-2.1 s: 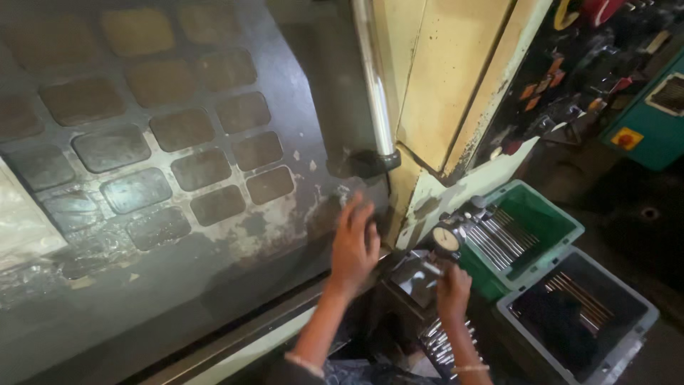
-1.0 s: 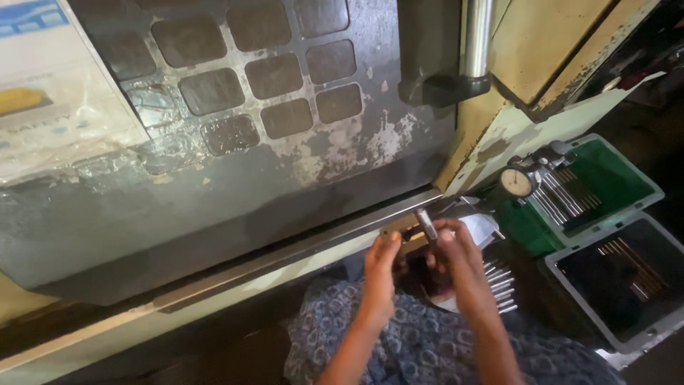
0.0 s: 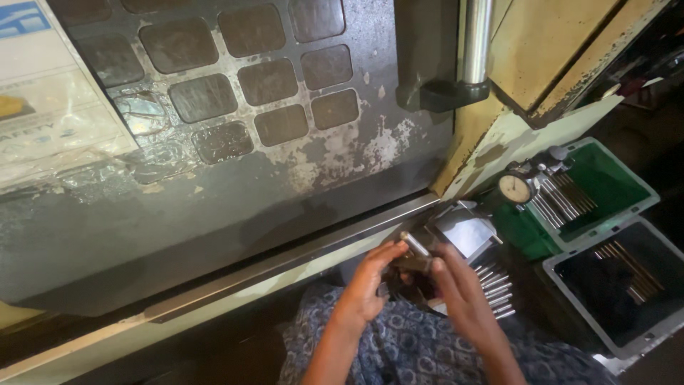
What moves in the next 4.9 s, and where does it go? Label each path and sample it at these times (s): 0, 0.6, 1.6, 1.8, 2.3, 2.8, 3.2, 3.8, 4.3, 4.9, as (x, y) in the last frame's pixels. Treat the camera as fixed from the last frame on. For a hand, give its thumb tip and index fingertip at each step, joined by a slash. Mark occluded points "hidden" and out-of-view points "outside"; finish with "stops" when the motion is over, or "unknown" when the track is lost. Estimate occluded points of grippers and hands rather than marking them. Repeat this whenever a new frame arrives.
machined steel rod with threaded tip: (420, 249) (436, 260) (403, 301) (399, 306) (473, 234) (452, 243) (429, 249) (470, 258) (419, 238) (430, 245)
square metal gauge plate with notch: (411, 262) (421, 272) (407, 231) (412, 245) (439, 244) hidden hidden hidden hidden hidden
dark U-jawed snap gauge: hidden hidden hidden hidden (376, 270) (407, 253) (408, 263) (407, 256) (395, 253) (424, 255)
left hand: (398, 248)/(404, 247) (415, 246)/(420, 255) (391, 233)/(409, 231) (395, 240)/(410, 236) (368, 223)/(378, 236) (400, 238)/(411, 248) (403, 240)/(417, 247) (402, 232)/(412, 246) (379, 222)/(403, 227) (400, 224)/(419, 222)
right hand: (436, 264)/(426, 252) (430, 278)/(427, 270) (407, 304)/(399, 268) (413, 323)/(397, 279) (462, 259)/(449, 250) (466, 247)/(446, 245) (443, 257)/(433, 253) (443, 259)/(442, 264) (414, 249)/(424, 240) (430, 263)/(441, 249)

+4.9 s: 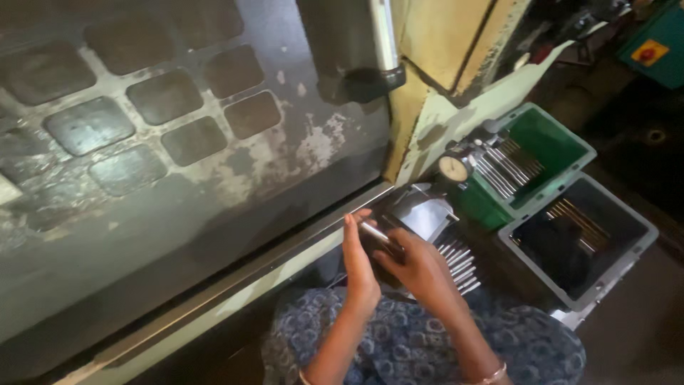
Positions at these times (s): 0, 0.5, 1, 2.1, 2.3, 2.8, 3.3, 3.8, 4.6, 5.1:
machined steel rod with threaded tip: (381, 236) (460, 201) (434, 197) (435, 210) stops
plain shiny steel rod: hidden hidden hidden hidden hidden (463, 265) (479, 239) (365, 196) (240, 122) (240, 125)
left hand: (346, 221)/(367, 216) (381, 228)/(381, 219) (378, 238)/(378, 231) (428, 261)/(429, 260) (430, 260)/(433, 259) (428, 265)/(430, 260) (410, 252)/(417, 226) (190, 137)/(169, 111) (185, 110)/(133, 66) (188, 112)/(133, 68)
right hand: (379, 257)/(389, 239) (454, 210)/(464, 209) (439, 205)/(446, 191) (467, 224)/(475, 228) (461, 239)/(474, 238) (468, 240)/(476, 239) (475, 231)/(456, 234) (349, 182)/(336, 172) (222, 114)/(213, 89) (229, 118)/(214, 92)

